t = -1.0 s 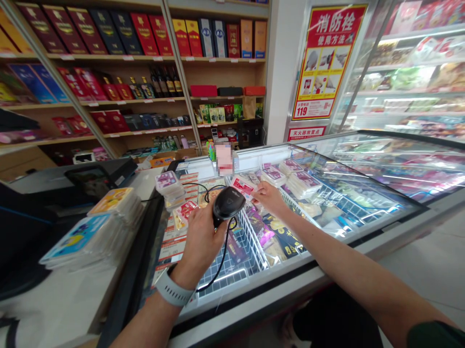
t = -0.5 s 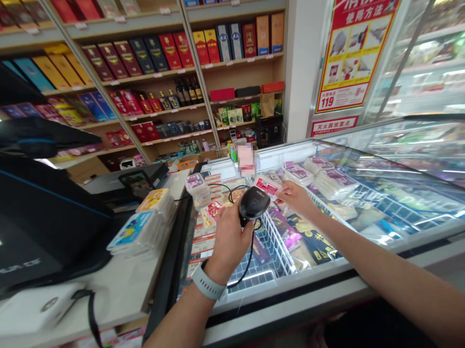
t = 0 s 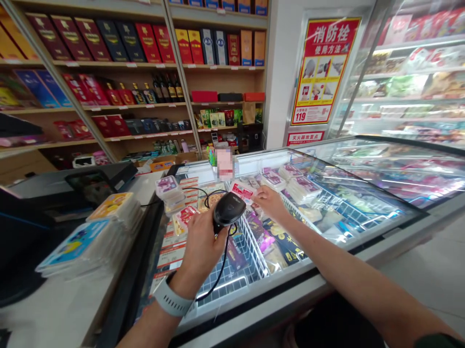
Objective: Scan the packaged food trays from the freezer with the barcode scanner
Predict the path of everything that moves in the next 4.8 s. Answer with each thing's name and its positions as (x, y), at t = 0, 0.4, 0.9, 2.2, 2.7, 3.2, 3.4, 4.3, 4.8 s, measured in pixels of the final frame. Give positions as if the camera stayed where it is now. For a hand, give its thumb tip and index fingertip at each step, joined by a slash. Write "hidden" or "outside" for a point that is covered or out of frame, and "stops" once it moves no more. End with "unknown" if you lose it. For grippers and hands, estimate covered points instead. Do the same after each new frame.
red-label food tray: (243, 192) (248, 189) (274, 177) stops
red-label food tray: (187, 216) (187, 216) (187, 216) (187, 216) (187, 216) (220, 198) (231, 192) (243, 190) (244, 190)
right hand: (250, 197)/(255, 196) (257, 191)/(260, 190) (281, 179)/(278, 175) (244, 199)/(237, 193) unknown

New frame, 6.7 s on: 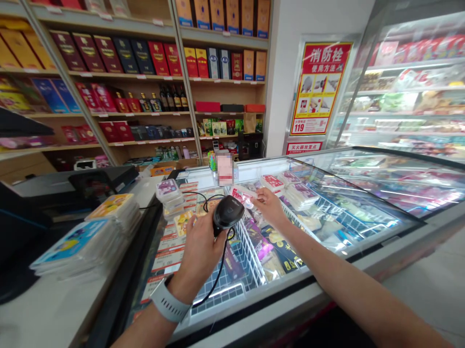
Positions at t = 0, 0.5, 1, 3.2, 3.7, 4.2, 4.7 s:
red-label food tray: (243, 197) (280, 203) (283, 202) (286, 205) stops
yellow-label food tray: (185, 222) (185, 222) (185, 222) hidden (247, 194) stops
right hand: (253, 200)/(255, 197) (288, 207)/(284, 205) (290, 213)/(281, 206) unknown

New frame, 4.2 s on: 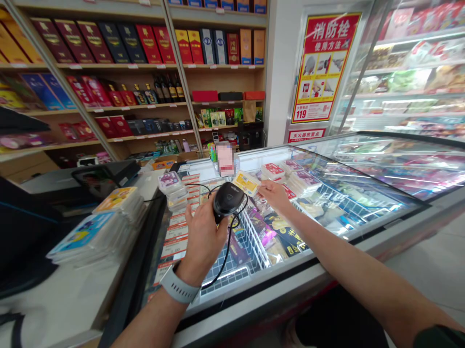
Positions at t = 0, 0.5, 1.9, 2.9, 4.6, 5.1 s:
black barcode scanner: (228, 199) (228, 199) (230, 200) (231, 201) (219, 194) (222, 195)
yellow-label food tray: (246, 183) (246, 183) (246, 183) (290, 188) (286, 189) (286, 189)
purple-label food tray: (169, 180) (169, 180) (169, 180) (169, 180) (169, 180) (180, 184)
left hand: (224, 215)/(219, 194) (225, 214)/(221, 194) (227, 215)/(220, 194) (227, 216)/(222, 198) (214, 214)/(206, 191) (218, 214)/(210, 190)
right hand: (258, 189)/(255, 189) (257, 189)/(255, 190) (256, 189)/(254, 191) (294, 200)/(292, 198) (218, 211)/(208, 183) unknown

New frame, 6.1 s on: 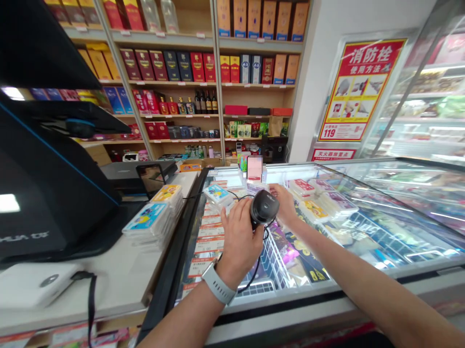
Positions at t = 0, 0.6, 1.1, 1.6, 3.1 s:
purple-label food tray: (262, 190) (278, 194) stops
right hand: (265, 193)/(262, 191) (289, 201)/(289, 202) stops

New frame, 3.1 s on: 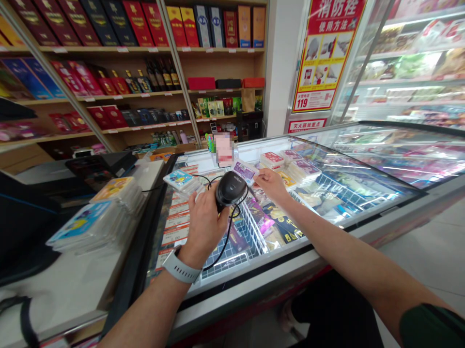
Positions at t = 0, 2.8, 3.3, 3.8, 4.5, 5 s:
purple-label food tray: (245, 173) (285, 178) stops
blue-label food tray: (179, 179) (179, 179) (179, 179) hidden hidden (249, 171)

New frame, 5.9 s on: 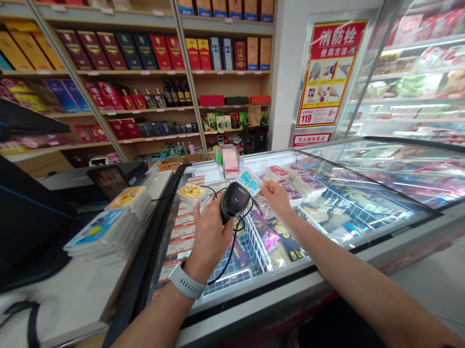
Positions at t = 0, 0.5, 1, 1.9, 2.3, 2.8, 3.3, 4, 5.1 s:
blue-label food tray: (250, 182) (248, 184) (248, 184) (259, 175) (291, 184) (285, 188) (290, 190) stops
yellow-label food tray: (190, 191) (190, 191) (190, 191) (190, 191) (190, 191) (190, 191) (190, 191) hidden (255, 188)
right hand: (259, 186)/(256, 184) (258, 187)/(255, 186) (258, 187)/(255, 186) (270, 180)/(267, 176) (295, 193)/(293, 187) (280, 195)/(281, 190) (204, 203)/(197, 194) unknown

